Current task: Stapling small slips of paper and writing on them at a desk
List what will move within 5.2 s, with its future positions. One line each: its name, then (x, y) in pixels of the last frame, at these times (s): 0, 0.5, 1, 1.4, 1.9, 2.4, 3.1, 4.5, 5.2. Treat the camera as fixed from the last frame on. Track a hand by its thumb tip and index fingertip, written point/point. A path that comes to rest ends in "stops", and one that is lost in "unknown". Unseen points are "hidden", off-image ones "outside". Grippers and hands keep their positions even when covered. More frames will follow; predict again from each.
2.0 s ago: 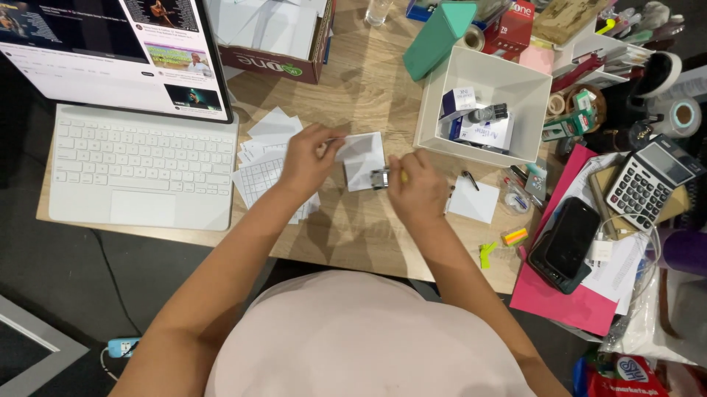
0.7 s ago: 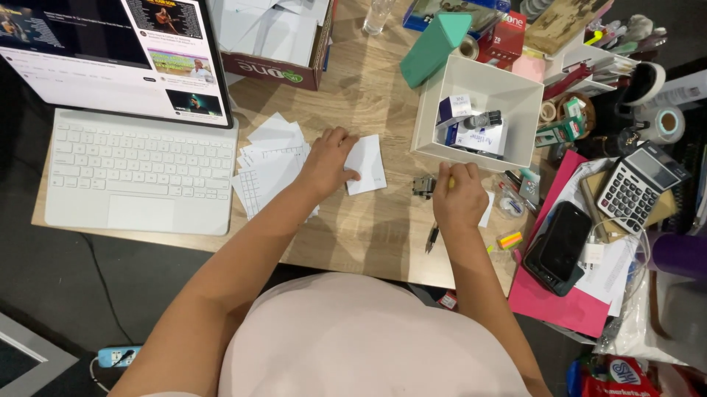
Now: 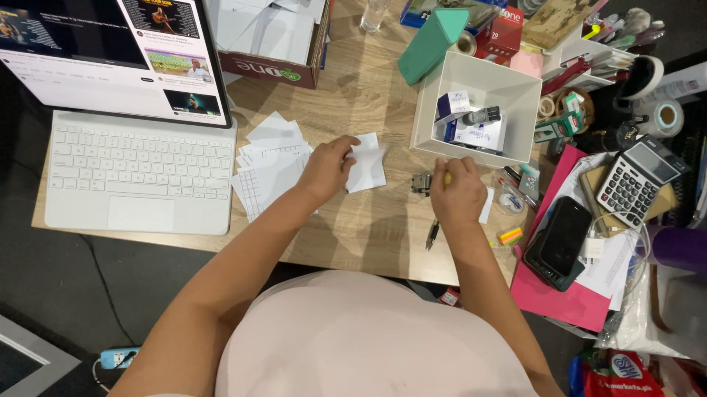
metal numbering stamp with yellow knob: (430, 182) (368, 175) (418, 177) (432, 175) (441, 175) (441, 175) (441, 175) (428, 173) (376, 177)
white paper slip with grid back: (363, 158) (267, 193) (262, 194) (262, 194) (262, 194) (262, 194) (262, 194) hidden hidden
white paper slip: hidden (356, 162) (365, 162) (364, 162) (362, 161) (353, 161) (273, 177) (282, 185) (279, 178)
left hand: (351, 161)/(357, 144) (282, 227)/(281, 208) (357, 196)/(353, 136) (356, 180)/(355, 138) (358, 179)/(354, 142) (346, 168)/(350, 155) (212, 168)/(188, 114) (236, 167)/(196, 119) (301, 176)/(296, 145)
right hand: (440, 161)/(446, 175) (371, 158)/(382, 172) (430, 154)/(437, 169) (449, 153)/(453, 167) (373, 164)/(380, 144) (369, 159)/(373, 158) (300, 187)/(290, 181) (436, 161)/(442, 157) (379, 160)/(392, 172)

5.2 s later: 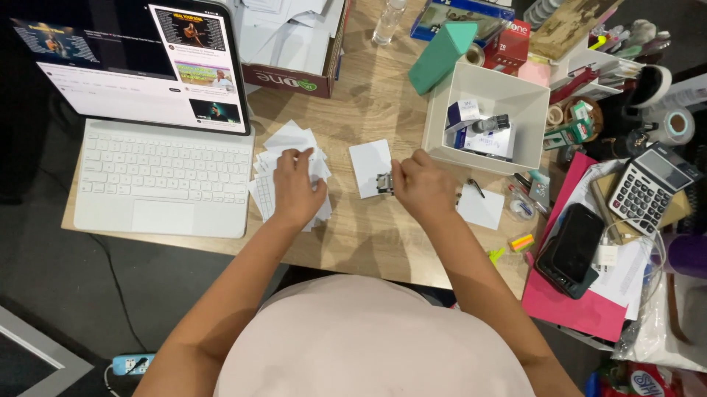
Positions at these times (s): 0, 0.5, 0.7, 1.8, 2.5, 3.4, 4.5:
metal numbering stamp with yellow knob: (389, 182) (380, 181) (378, 181) (379, 180) (448, 193) (423, 184) (377, 182)
white paper slip with green stamp mark: (370, 168) (370, 168) (370, 168) (370, 168) (376, 168) (359, 162) (336, 157)
left hand: (316, 181)/(311, 152) (256, 152)/(203, 118) (256, 154)/(202, 121) (365, 173)/(359, 142) (362, 172)/(361, 145) (337, 160)/(337, 153) (313, 158)/(312, 150)
right hand: (392, 166)/(404, 177) (382, 166)/(394, 175) (381, 168)/(394, 174) (381, 165)/(391, 179) (453, 170)/(461, 182) (425, 167)/(436, 176) (379, 167)/(388, 180)

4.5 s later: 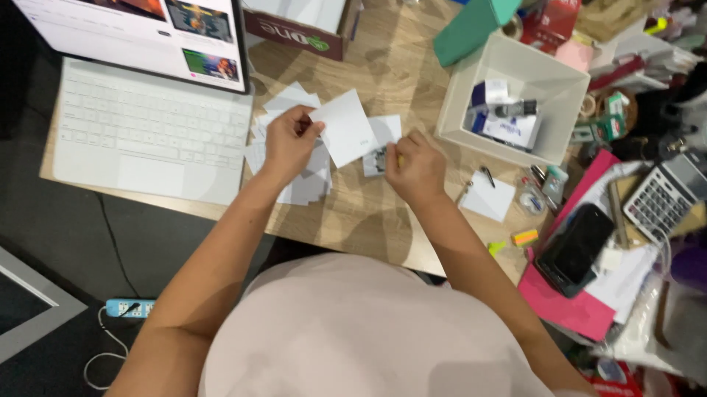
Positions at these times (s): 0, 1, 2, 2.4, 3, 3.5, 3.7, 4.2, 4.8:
metal numbering stamp with yellow knob: (386, 160) (479, 155) stops
black ballpoint pen: (465, 191) (465, 191) (465, 191) (467, 208) (432, 162) stops
white paper slip with green stamp mark: (345, 128) (330, 145) (345, 143) (361, 127) stops
white paper slip: (383, 138) (383, 138) (414, 204) (410, 198) stops
left hand: (319, 126)/(319, 117) (306, 143)/(307, 135) (318, 134)/(321, 128) (340, 117)/(354, 120) (365, 134)/(357, 123) (371, 145)/(358, 124) stops
right hand: (390, 144)/(399, 159) (432, 191)/(437, 189) (420, 222)/(436, 217) (453, 225)/(459, 234) (410, 153)/(411, 153) (406, 155)/(407, 165) stops

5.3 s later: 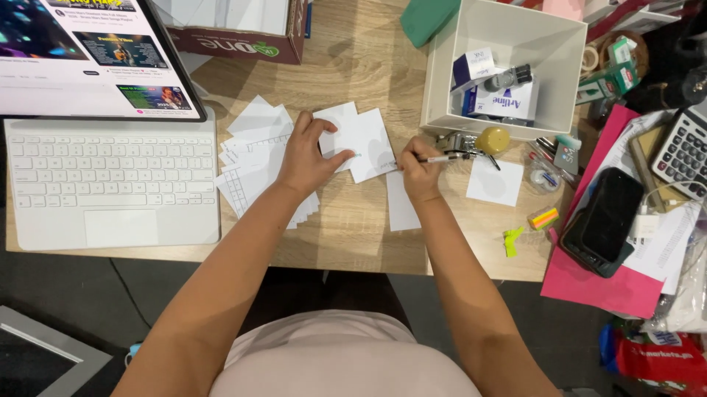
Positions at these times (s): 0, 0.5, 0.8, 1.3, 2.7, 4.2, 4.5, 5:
black ballpoint pen: (430, 160) (431, 164) (435, 164) (479, 194) (378, 139) (368, 136) (366, 132) (385, 131)
left hand: (352, 154)/(332, 134) (351, 153)/(332, 133) (352, 154)/(333, 133) (321, 134)/(320, 103) (345, 151)/(331, 129) stops
right hand: (403, 152)/(403, 164) (400, 152)/(400, 162) (400, 151)/(400, 161) (450, 195)/(449, 200) (366, 147)/(368, 155) (373, 143)/(371, 149) (373, 141)/(371, 147) (377, 138)/(377, 146)

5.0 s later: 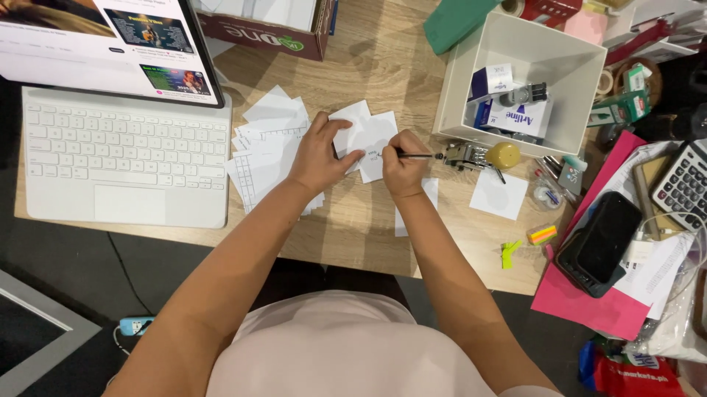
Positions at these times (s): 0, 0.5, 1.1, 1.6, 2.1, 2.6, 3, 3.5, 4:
black ballpoint pen: (416, 156) (522, 234) (578, 267) stops
white paper slip with green stamp mark: (350, 132) (309, 165) (276, 178) stops
left hand: (361, 152)/(348, 129) (297, 184)/(313, 179) (386, 188)/(371, 118) (376, 162)/(381, 119) (375, 161)/(384, 122) (377, 163)/(382, 124) (376, 165)/(379, 121) (378, 165)/(380, 125) (357, 147)/(357, 135)
right hand: (391, 145)/(390, 152) (463, 221)/(472, 219) (431, 222)/(428, 193) (416, 229)/(426, 193) (421, 227)/(428, 193) (391, 142)/(400, 134) (393, 138)/(402, 130) (397, 143)/(403, 127) (409, 131)/(400, 120)

